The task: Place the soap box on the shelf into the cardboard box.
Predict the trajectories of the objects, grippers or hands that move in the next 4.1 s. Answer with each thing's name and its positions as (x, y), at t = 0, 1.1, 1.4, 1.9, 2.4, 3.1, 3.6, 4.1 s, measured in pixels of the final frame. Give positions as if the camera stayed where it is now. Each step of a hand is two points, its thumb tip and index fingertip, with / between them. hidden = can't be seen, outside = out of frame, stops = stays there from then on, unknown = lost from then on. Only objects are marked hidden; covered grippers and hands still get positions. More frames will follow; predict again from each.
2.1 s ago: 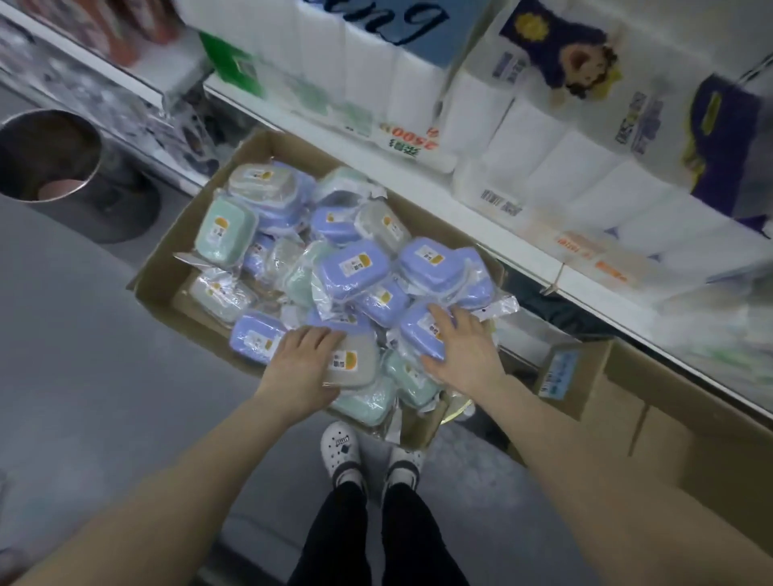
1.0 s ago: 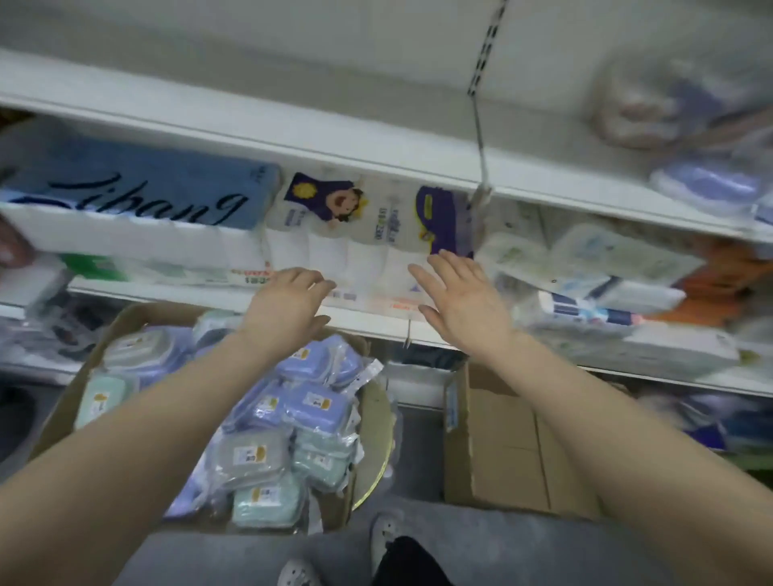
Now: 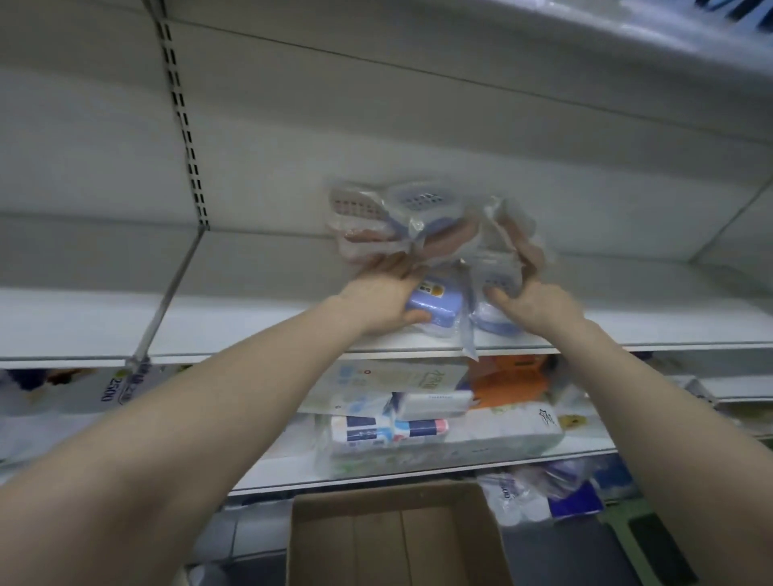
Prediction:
purple soap box: (432, 301) (281, 306) (164, 330) outside outside outside outside hidden
purple soap box: (495, 302) (401, 297) (316, 315) outside outside outside outside hidden
left hand: (429, 313)/(428, 267) (285, 342)/(264, 274) (166, 377)/(142, 292) outside outside outside outside outside
right hand: (489, 287)/(524, 279) (389, 318)/(419, 277) (314, 333)/(349, 286) outside outside outside outside outside

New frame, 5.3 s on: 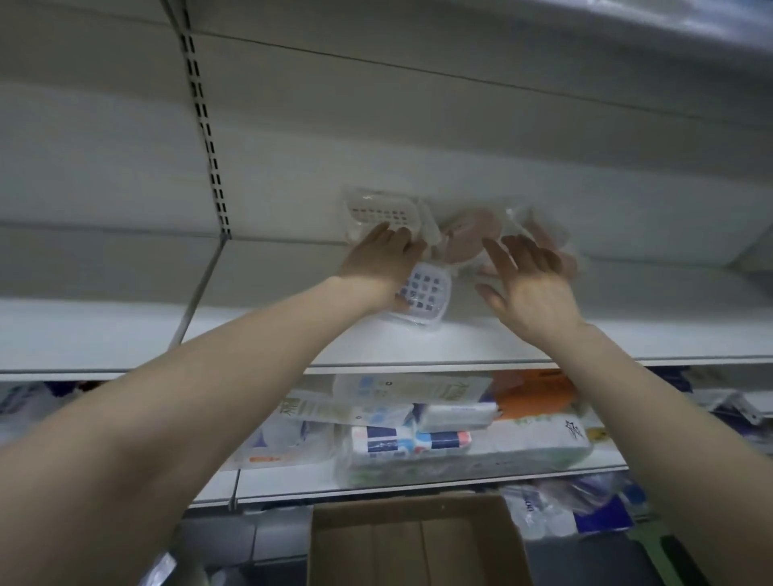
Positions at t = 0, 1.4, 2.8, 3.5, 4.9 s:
purple soap box with white grid base: (418, 291) (247, 294) outside outside outside
pink soap box: (384, 215) (337, 246) outside outside outside
left hand: (404, 299)/(420, 241) (261, 320)/(219, 269) outside outside outside
right hand: (483, 286)/(493, 248) (325, 264)/(347, 243) outside outside outside/(11, 536)

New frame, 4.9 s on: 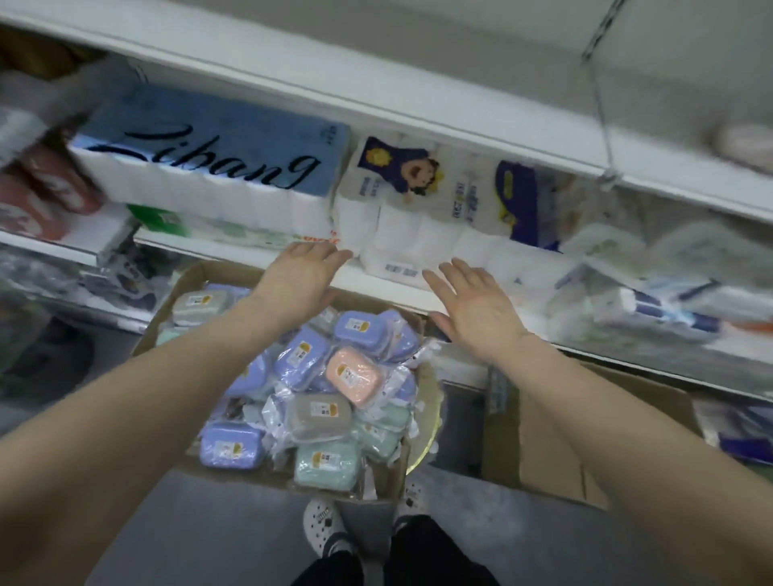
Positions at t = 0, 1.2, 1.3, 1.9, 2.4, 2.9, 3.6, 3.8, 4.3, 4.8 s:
pink soap box: (746, 145) outside outside (716, 135) (712, 128) (620, 70) (197, 342) (208, 412) (234, 435) (227, 445)
pink soap box: hidden outside outside outside outside outside (308, 301) (302, 338) (291, 368) (302, 370)
left hand: (334, 297)/(340, 254) outside outside (763, 87)/(726, 104) (732, 158)/(708, 98) (626, 111)/(604, 31) (212, 370)/(174, 324) (219, 443)/(194, 394) (226, 460)/(225, 408) (238, 390)/(236, 356)
right hand: (435, 316)/(436, 278) outside outside outside outside (735, 86)/outside (309, 331)/(312, 272) (299, 365)/(305, 313) (293, 391)/(286, 350) (331, 354)/(332, 327)

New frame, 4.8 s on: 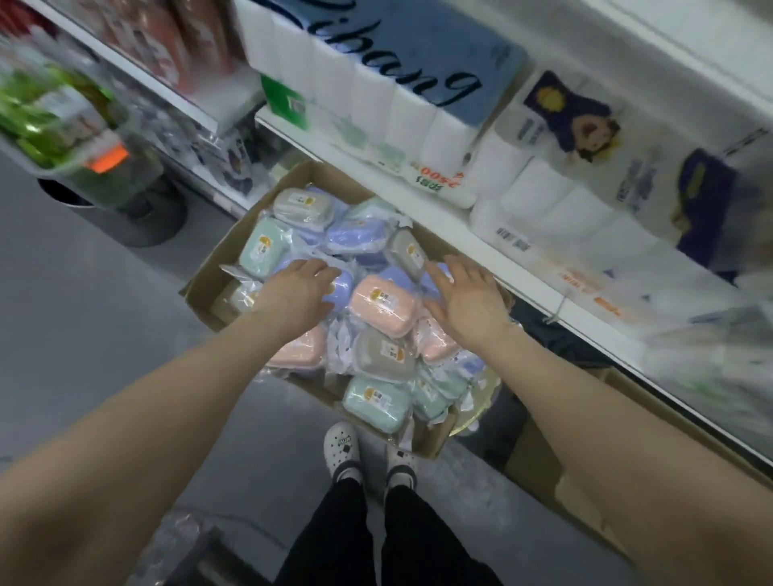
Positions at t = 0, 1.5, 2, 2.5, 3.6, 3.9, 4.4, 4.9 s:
pink soap box: hidden outside outside outside outside (648, 181) (312, 296) (319, 245)
pink soap box: outside outside outside outside outside outside (440, 278) (399, 259)
left hand: (329, 304)/(335, 270) outside outside outside outside (620, 227)/(592, 102) (322, 325)/(292, 265) (292, 273)/(307, 229)
right hand: (429, 303)/(436, 275) outside outside outside outside (723, 275)/outside (428, 292)/(458, 253) (393, 274)/(397, 245)

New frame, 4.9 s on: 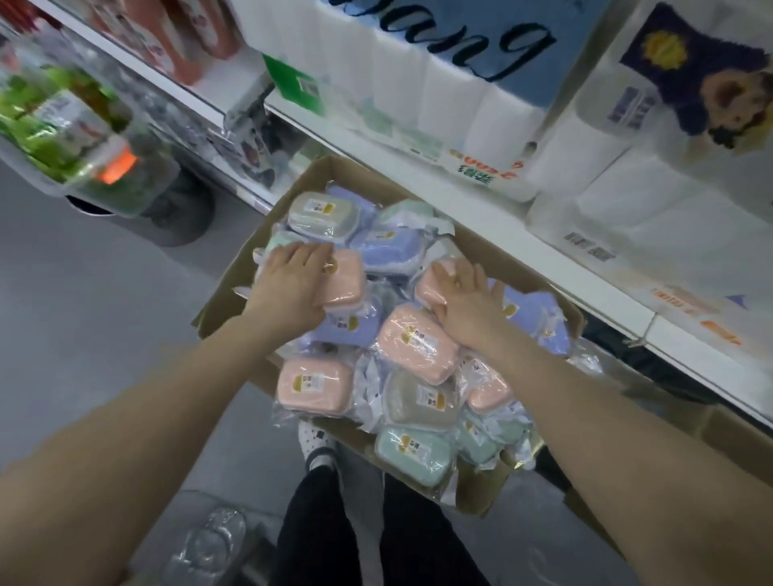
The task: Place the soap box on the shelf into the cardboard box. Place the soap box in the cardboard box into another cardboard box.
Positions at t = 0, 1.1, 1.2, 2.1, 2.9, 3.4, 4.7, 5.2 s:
pink soap box: (337, 279) (341, 244) (347, 240) (759, 512) outside outside outside outside
pink soap box: (440, 283) (447, 277) (455, 280) outside outside outside outside hidden
left hand: (307, 313)/(323, 255) (312, 268)/(338, 217) (316, 268)/(344, 213) (697, 544)/(763, 440) outside outside outside outside
right hand: (432, 301)/(437, 262) (442, 315)/(481, 260) (452, 321)/(494, 265) outside outside outside outside outside

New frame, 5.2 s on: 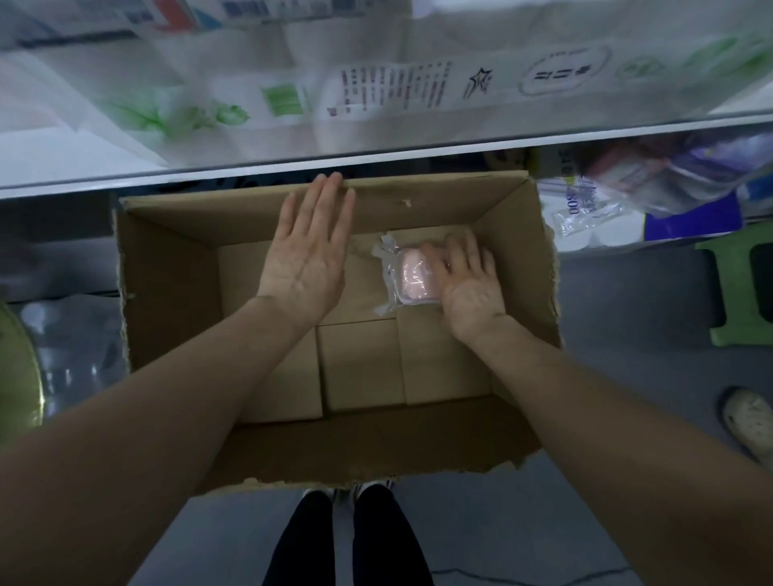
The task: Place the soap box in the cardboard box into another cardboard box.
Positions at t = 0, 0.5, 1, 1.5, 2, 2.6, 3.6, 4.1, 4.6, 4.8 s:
pink soap box: (423, 273) (425, 257) (435, 260) stops
left hand: (336, 259)/(344, 186) (336, 262)/(345, 187) (239, 368)/(261, 280) unknown
right hand: (446, 304)/(431, 238) (451, 272)/(434, 215) (451, 345)/(440, 262) unknown

